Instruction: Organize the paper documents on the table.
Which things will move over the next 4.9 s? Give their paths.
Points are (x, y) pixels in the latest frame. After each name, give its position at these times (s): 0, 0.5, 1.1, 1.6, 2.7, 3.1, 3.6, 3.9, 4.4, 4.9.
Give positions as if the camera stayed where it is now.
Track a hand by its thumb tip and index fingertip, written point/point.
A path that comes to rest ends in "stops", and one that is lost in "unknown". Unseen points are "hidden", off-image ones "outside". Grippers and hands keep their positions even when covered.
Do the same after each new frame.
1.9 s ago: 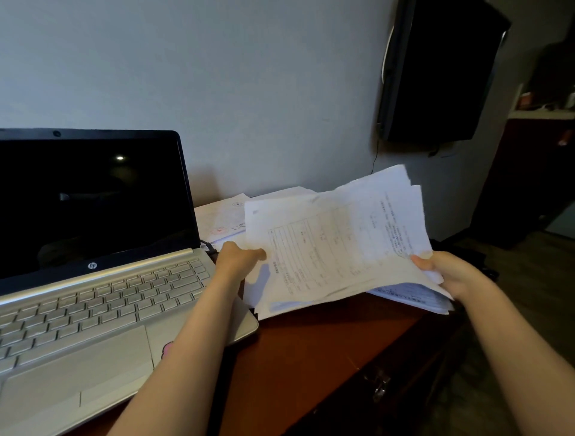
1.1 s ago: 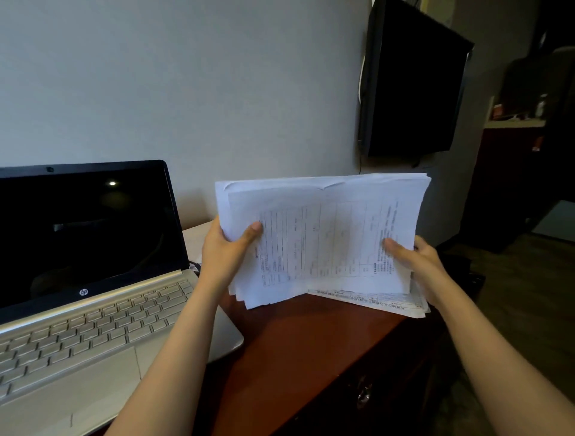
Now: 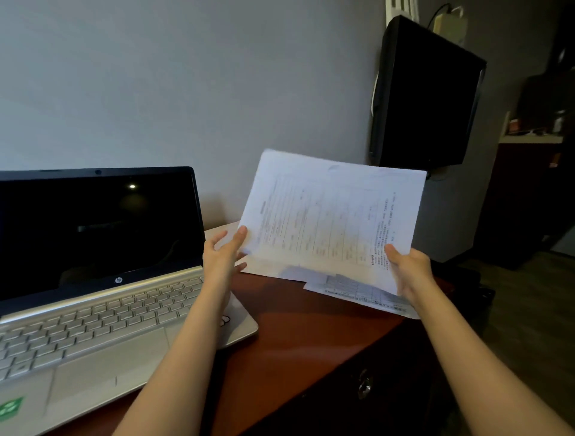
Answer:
bundle of handwritten forms: (331, 218) (281, 222) (193, 217) (31, 245) outside outside outside stops
left hand: (244, 227)/(231, 229) (213, 209)/(226, 196) (147, 246)/(131, 231) outside unknown
right hand: (385, 247)/(384, 243) (329, 256)/(328, 243) (234, 251)/(229, 236) (63, 278)/(68, 260) outside outside outside outside (152, 292)/(161, 270) (251, 286)/(261, 266)

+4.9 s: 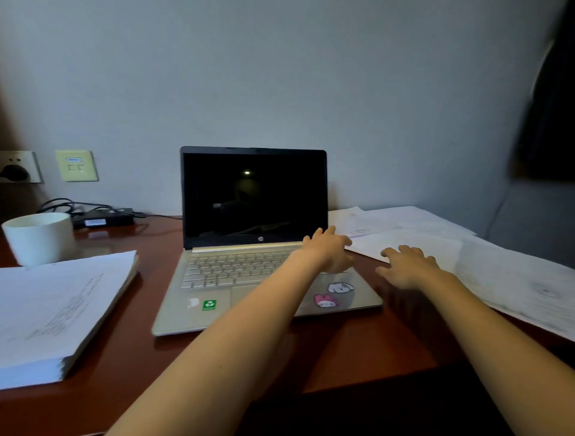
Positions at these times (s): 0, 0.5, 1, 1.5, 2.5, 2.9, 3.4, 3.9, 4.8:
paper bundle with blank top sheet: (485, 270) (485, 270) (489, 263) (469, 262) (493, 263) (477, 272) (486, 269) (501, 257) (479, 214)
left hand: (351, 256)/(350, 237) (409, 284)/(404, 264) (436, 281)/(437, 281) (428, 282)/(433, 285) (412, 274)/(409, 276) (442, 283)/(441, 283) (450, 286)/(451, 294) (434, 271)/(438, 256) (396, 215)/(389, 207)
right hand: (375, 265)/(383, 250) (444, 295)/(465, 265) (449, 272)/(467, 271) (437, 259)/(441, 262) (442, 261)/(442, 288) (515, 288)/(550, 286) (546, 270)/(562, 272) (529, 291)/(536, 293) (547, 238)/(561, 228)

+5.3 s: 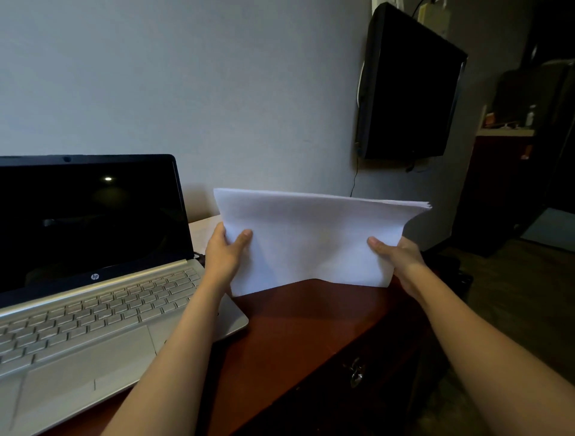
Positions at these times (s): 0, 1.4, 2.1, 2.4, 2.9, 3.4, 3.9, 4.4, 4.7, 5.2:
paper bundle with blank top sheet: (314, 241) (162, 221) outside outside outside outside outside outside outside hidden
left hand: (247, 228)/(241, 222) (115, 275)/(108, 257) outside unknown
right hand: (368, 237)/(371, 230) (232, 263)/(231, 244) outside outside outside outside (6, 328)/(0, 304) (208, 274)/(208, 264) (261, 271)/(263, 263) (281, 244)/(283, 234)

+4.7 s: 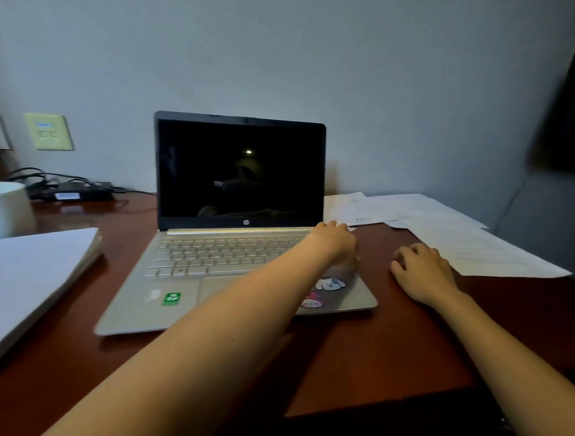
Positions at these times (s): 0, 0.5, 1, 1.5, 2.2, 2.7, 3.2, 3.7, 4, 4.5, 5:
paper bundle with red stamp: (358, 209) (358, 209) (367, 202) (408, 232) (432, 252) (428, 255) (444, 218) (452, 206) (453, 204) (443, 206) (416, 196)
left hand: (359, 255)/(353, 243) (367, 233)/(353, 226) (362, 226)/(357, 220) (380, 241)/(405, 242) (380, 230)/(363, 216) (379, 233)/(356, 227) (381, 214)/(383, 202) (395, 195)/(392, 191) (395, 205)/(391, 200) (377, 193)/(373, 191) (329, 186)/(312, 176)
right hand: (393, 258)/(395, 251) (418, 236)/(422, 226) (412, 242)/(425, 235) (448, 256)/(448, 270) (509, 271)/(548, 273) (512, 271)/(529, 266) (516, 257)/(546, 258) (537, 229)/(548, 231) (527, 229)/(525, 236) (516, 241)/(506, 237) (482, 242)/(475, 240)

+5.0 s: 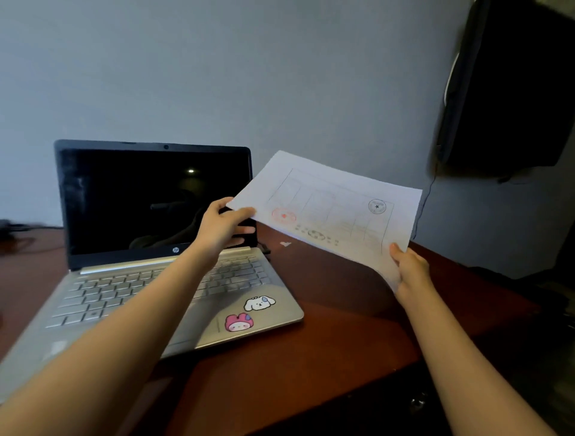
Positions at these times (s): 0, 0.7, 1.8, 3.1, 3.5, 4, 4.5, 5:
paper bundle with red stamp: (328, 211) (225, 184) outside outside outside outside outside hidden
left hand: (252, 208)/(238, 198) (213, 208)/(212, 191) outside outside outside (165, 263)/(157, 240) (280, 262)/(274, 246) (319, 268)/(314, 256)
right hand: (387, 246)/(384, 244) (286, 227)/(283, 215) outside outside (23, 285)/(36, 261) (184, 257)/(193, 239) (300, 264)/(308, 256) (330, 259)/(332, 252)

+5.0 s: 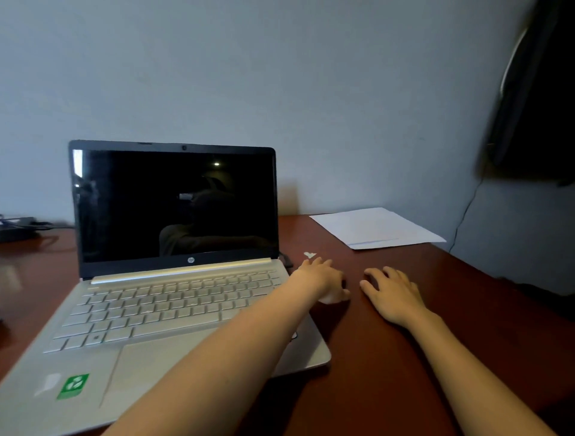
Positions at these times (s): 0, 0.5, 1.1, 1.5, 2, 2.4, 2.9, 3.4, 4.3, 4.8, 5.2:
thin bundle of blank sheets: (376, 227) (376, 227) (374, 225) (397, 239) (425, 264) (436, 270) (404, 250) (441, 240) (437, 230) (334, 202) (246, 216)
left hand: (349, 290)/(343, 273) (357, 259)/(356, 251) (359, 252)/(356, 255) (363, 272)/(360, 272) (372, 314)/(392, 306) (368, 265)/(359, 273) (340, 271)/(337, 260) (373, 235)/(367, 226) (336, 230)/(327, 228) (307, 229)/(296, 230) (224, 255)/(221, 240)
right hand: (362, 278)/(364, 269) (371, 264)/(367, 257) (369, 264)/(370, 257) (394, 247)/(399, 254) (417, 289)/(419, 271) (429, 295)/(438, 275) (484, 305)/(488, 295) (543, 276)/(547, 268) (501, 291)/(508, 290) (396, 257)/(394, 251) (311, 264)/(311, 251)

